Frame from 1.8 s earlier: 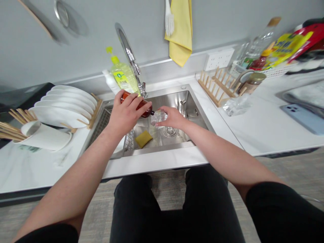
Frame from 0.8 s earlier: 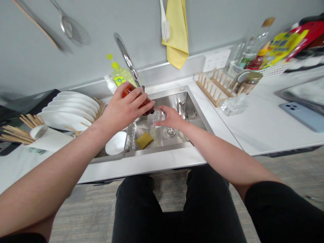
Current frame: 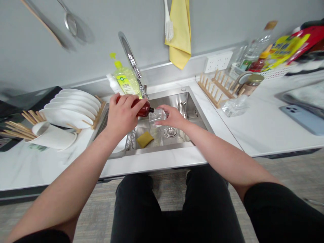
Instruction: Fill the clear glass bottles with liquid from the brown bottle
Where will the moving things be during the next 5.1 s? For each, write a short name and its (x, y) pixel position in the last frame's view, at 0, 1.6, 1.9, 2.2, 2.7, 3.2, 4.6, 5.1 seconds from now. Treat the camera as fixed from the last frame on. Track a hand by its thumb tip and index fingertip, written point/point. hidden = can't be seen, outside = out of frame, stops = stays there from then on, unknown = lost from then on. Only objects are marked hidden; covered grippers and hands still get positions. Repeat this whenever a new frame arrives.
brown bottle: (138, 107) (108, 162) (109, 165) stops
clear square glass bottle: (158, 116) hidden (234, 145) (227, 160) (185, 199) (156, 228) outside outside
white pump top with tube: hidden hidden hidden hidden (52, 163) outside outside outside
left hand: (139, 113)/(147, 100) (116, 168)/(106, 151) (116, 173)/(108, 153) (100, 177)/(89, 156) (62, 162)/(55, 163) outside/(67, 235) outside unknown

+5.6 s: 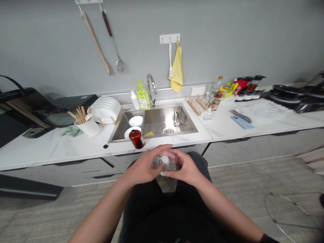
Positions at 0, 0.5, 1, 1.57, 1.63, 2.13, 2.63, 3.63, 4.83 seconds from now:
brown bottle: (137, 139) (137, 139) (137, 139) (137, 139) (137, 139) (137, 139) (137, 139) (137, 139) (160, 150)
clear square glass bottle: (169, 164) (168, 164) (169, 163) (170, 164) (170, 164) (172, 158) (190, 140) (211, 119) (211, 119)
white pump top with tube: (165, 160) (166, 159) (167, 158) (168, 157) (169, 157) (170, 149) (187, 133) (208, 114) hidden
small black bottle cap: (105, 146) (105, 146) (105, 146) (105, 146) (105, 146) (105, 146) (105, 146) (106, 144) (156, 142)
left hand: (165, 165)/(172, 147) (169, 167)/(167, 143) (168, 166)/(164, 140) (171, 164)/(167, 145) (171, 165)/(168, 146) (172, 156)/(170, 143) (114, 147)/(111, 146) (109, 144)/(105, 143) (153, 146)/(153, 133)
right hand: (164, 176)/(165, 153) (166, 177)/(166, 154) (167, 177)/(168, 154) (168, 177)/(168, 154) (168, 177)/(168, 155) (172, 166)/(171, 148) unknown

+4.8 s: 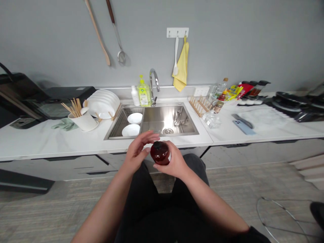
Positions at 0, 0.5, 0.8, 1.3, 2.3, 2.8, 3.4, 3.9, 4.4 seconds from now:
brown bottle: (160, 153) (170, 157) (170, 159) (213, 132) (224, 126) (224, 126) (176, 146) (163, 153) (167, 151)
small black bottle cap: (158, 146) (168, 152) (166, 153) (220, 126) (232, 120) (232, 120) (174, 135) (157, 142) (160, 142)
left hand: (154, 149)/(155, 134) (166, 153)/(161, 135) (171, 154)/(164, 142) (136, 137)/(135, 135) (128, 137)/(126, 134) (127, 138)/(127, 134) (159, 142)/(162, 132) (166, 142)/(159, 138) (164, 145)/(166, 136)
right hand: (154, 164)/(158, 145) (161, 169)/(166, 147) (162, 170)/(166, 150) (205, 134)/(215, 128) (201, 132)/(202, 134) (218, 129)/(238, 127) (174, 156)/(175, 137) (160, 164)/(160, 141) (162, 165)/(163, 141)

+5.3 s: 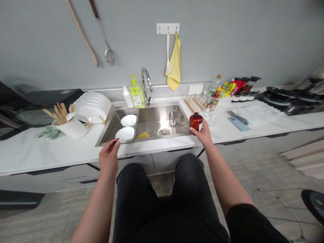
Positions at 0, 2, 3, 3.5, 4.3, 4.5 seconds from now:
brown bottle: (196, 123) (196, 115) stops
clear square glass bottle: (210, 120) (211, 119) (163, 164) (161, 166) (163, 168) (161, 169)
white pump top with tube: hidden (215, 116) (163, 159) (161, 163) (161, 165) (160, 167)
left hand: (120, 142)/(117, 139) (117, 143)/(116, 145) (165, 160)/(164, 147) (167, 170)/(160, 143) (161, 165)/(158, 143) (161, 168)/(158, 145)
right hand: (190, 128)/(198, 118) (205, 120)/(217, 117) (159, 173)/(162, 153) (158, 177)/(160, 155) (158, 178)/(160, 156) (157, 179)/(159, 157)

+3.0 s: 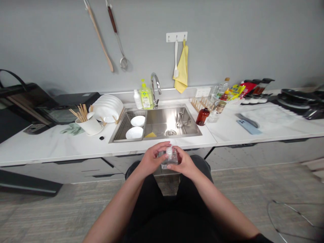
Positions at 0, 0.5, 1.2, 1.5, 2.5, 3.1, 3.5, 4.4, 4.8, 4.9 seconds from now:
clear square glass bottle: (169, 158) (168, 160) (169, 161) (168, 162) (170, 162) (169, 161) (164, 157) (167, 147) (164, 149) (163, 151)
white pump top with tube: (169, 151) (166, 154) (166, 154) (165, 156) (157, 148) (155, 151) (137, 151) (100, 143) (106, 140) (106, 140)
left hand: (171, 155)/(170, 144) (173, 164)/(166, 140) (167, 159)/(165, 141) (167, 162)/(165, 142) (161, 152)/(158, 143) (158, 155)/(156, 145) (138, 152)/(136, 147) (104, 140)/(99, 142) (153, 157)/(150, 143) (163, 162)/(159, 145)
right hand: (166, 168)/(168, 150) (164, 170)/(167, 152) (164, 172)/(166, 153) (163, 173)/(166, 154) (163, 172)/(167, 154) (163, 170)/(167, 153) (162, 168)/(165, 152) (165, 158)/(170, 145) (163, 162)/(165, 146) (162, 162)/(164, 146)

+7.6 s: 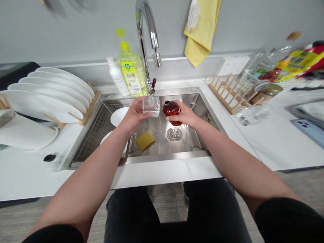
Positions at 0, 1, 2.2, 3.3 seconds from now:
right hand: (166, 119)/(168, 106) (164, 124)/(165, 110) stops

